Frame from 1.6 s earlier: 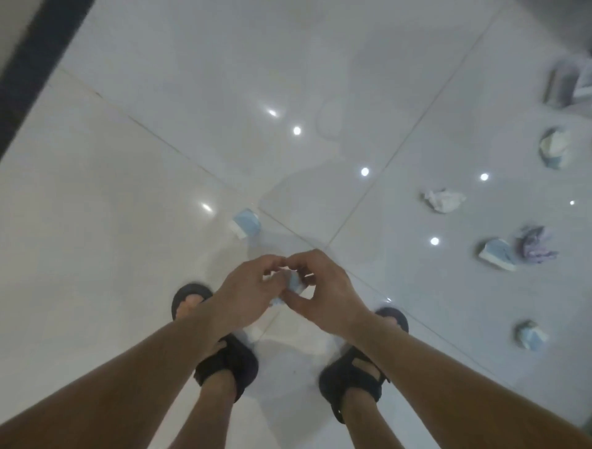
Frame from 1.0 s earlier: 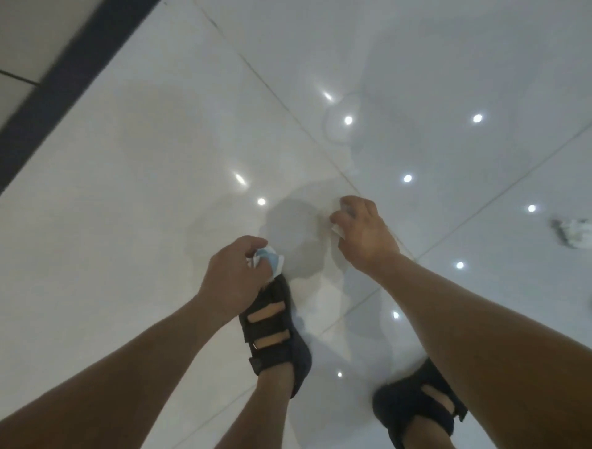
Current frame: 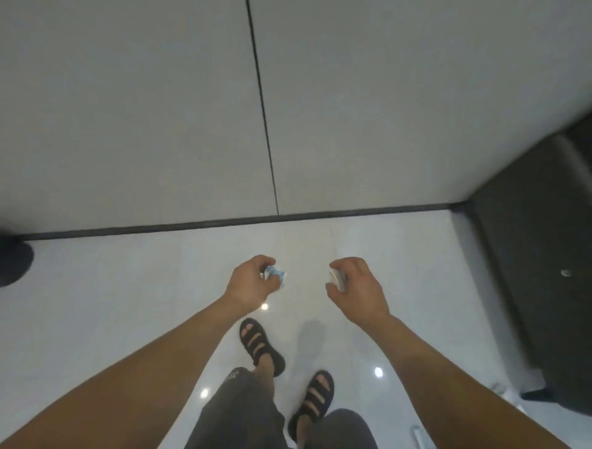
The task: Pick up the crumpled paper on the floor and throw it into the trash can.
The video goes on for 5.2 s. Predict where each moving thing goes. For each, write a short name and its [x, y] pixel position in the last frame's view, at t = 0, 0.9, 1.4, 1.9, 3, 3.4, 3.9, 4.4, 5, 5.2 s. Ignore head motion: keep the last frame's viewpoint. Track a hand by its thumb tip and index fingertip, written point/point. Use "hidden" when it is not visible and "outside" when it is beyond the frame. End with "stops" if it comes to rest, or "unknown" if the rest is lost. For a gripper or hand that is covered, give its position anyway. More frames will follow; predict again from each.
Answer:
crumpled blue and white paper cup: [274, 275] outside outside outside hidden hidden hidden hidden hidden hidden
crumpled blue and white paper cup: [338, 278] outside outside outside hidden hidden hidden hidden hidden hidden
left hand: [279, 275]/[274, 261] outside outside outside outside outside outside outside outside outside
right hand: [328, 286]/[330, 267] outside outside outside outside outside outside outside outside outside

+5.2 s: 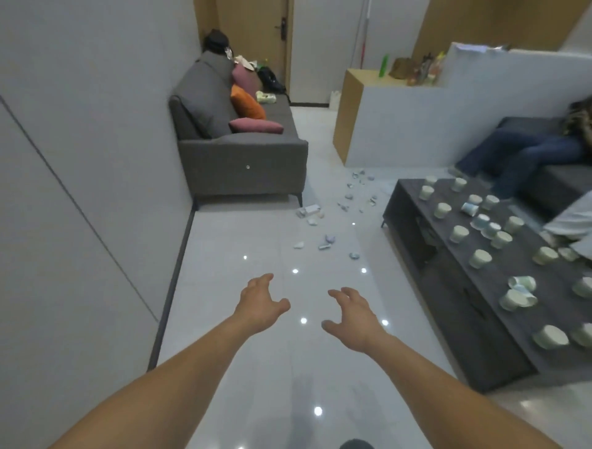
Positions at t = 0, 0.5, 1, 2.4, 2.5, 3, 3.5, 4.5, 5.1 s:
crumpled blue and white paper cup: [353, 256] [353, 256] [353, 256] [353, 256] [353, 256] [340, 244] [318, 238] [305, 200] [321, 173]
crumpled purple paper: [329, 239] [329, 239] [329, 239] [329, 239] [329, 239] [329, 239] [329, 239] [317, 191] [321, 159]
left hand: [287, 300]/[269, 273] [340, 214]/[327, 198] [352, 175]/[343, 166] [350, 233]/[343, 233] [349, 241]/[341, 241] [341, 235]/[335, 237] [319, 233]/[318, 233] [307, 195]/[303, 196] [326, 168]/[320, 171]
right hand: [323, 321]/[331, 289] [359, 235]/[367, 218] [369, 189]/[376, 178] [356, 247]/[357, 240] [355, 256]/[355, 249] [338, 244]/[338, 238] [334, 235]/[328, 226] [320, 194]/[311, 190] [329, 161]/[315, 158]

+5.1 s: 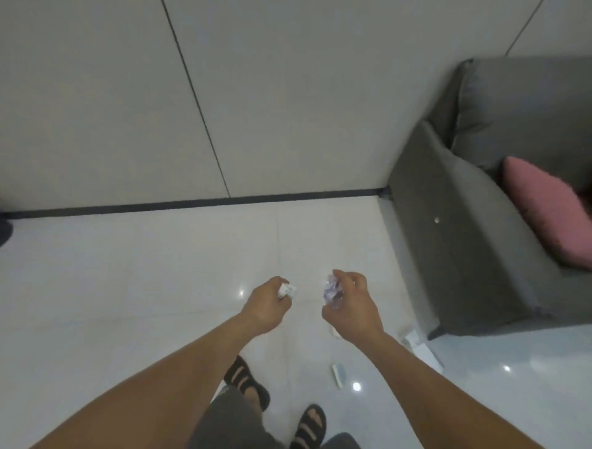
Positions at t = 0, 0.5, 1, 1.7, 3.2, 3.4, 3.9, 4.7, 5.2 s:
crumpled blue and white paper cup: [287, 291] [45, 304] outside outside outside outside hidden hidden hidden
crumpled purple paper: [332, 290] [138, 275] outside outside outside outside hidden hidden hidden
left hand: [288, 295]/[289, 286] [46, 308]/[54, 299] outside outside outside outside outside outside outside
right hand: [327, 309]/[331, 276] [119, 300]/[121, 259] outside outside outside outside outside outside outside

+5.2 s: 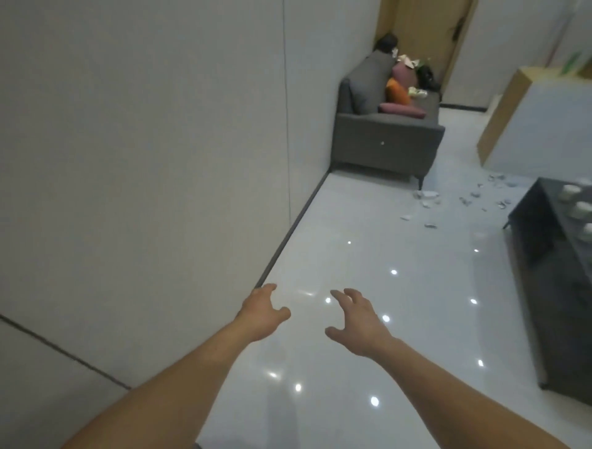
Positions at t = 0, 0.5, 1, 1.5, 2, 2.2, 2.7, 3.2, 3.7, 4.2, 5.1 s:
flattened blue and white paper cup: [430, 226] [430, 226] [430, 226] [430, 226] [430, 226] [430, 226] [430, 226] [430, 226] [427, 226] [408, 207] [404, 166]
crumpled white tissue: [406, 218] [406, 218] [406, 218] [406, 218] [406, 218] [406, 218] [406, 218] [406, 218] [406, 218] [406, 218] [414, 173]
left hand: [287, 309]/[273, 283] [419, 264]/[405, 244] [453, 195]/[443, 185] [476, 159]/[466, 153] [468, 142]/[458, 140] [466, 134]/[457, 133] [456, 139]/[447, 141] [435, 189]/[428, 191] [425, 217]/[419, 218] [408, 204]/[406, 206] [404, 165]/[403, 166]
right hand: [327, 327]/[334, 288] [447, 281]/[458, 253] [477, 213]/[491, 195] [494, 170]/[503, 156] [484, 150]/[489, 140] [482, 143]/[487, 135] [470, 148]/[469, 144] [442, 201]/[439, 198] [429, 227]/[427, 223] [414, 214]/[412, 207] [418, 171]/[414, 172]

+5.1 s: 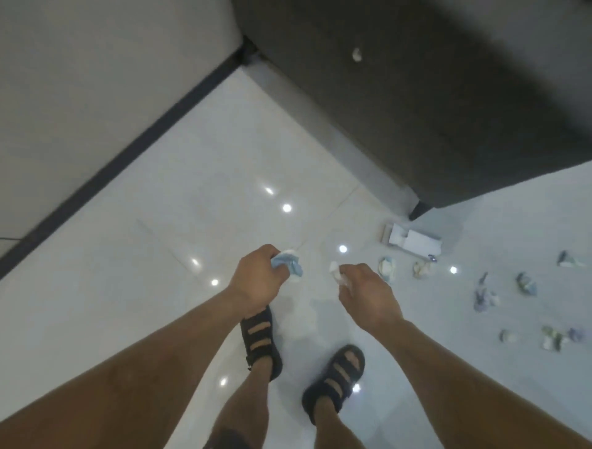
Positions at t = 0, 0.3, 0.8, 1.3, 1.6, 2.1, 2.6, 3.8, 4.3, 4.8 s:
flattened blue and white paper cup: [288, 264] [187, 311] hidden hidden hidden hidden hidden outside hidden hidden
crumpled white tissue: [338, 273] [286, 284] hidden hidden hidden hidden hidden outside hidden hidden
left hand: [285, 263]/[283, 264] [177, 319]/[174, 315] unknown
right hand: [343, 284]/[339, 269] [293, 304]/[284, 274] unknown

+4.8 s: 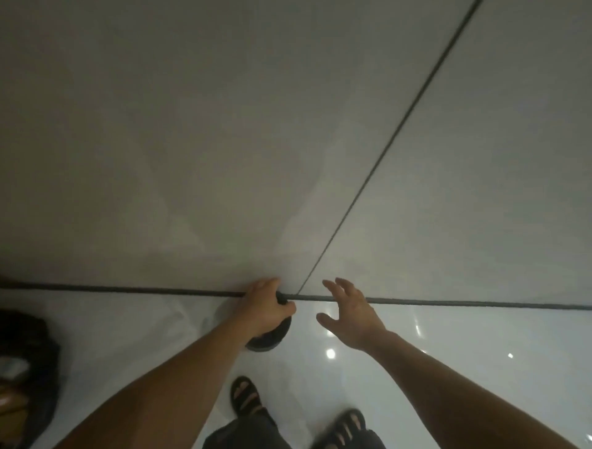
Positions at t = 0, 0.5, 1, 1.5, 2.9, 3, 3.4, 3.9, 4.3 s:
left hand: [294, 302]/[278, 279] [549, 408]/[520, 348] outside outside outside outside outside outside outside
right hand: [317, 313]/[326, 278] outside outside outside outside outside outside outside outside

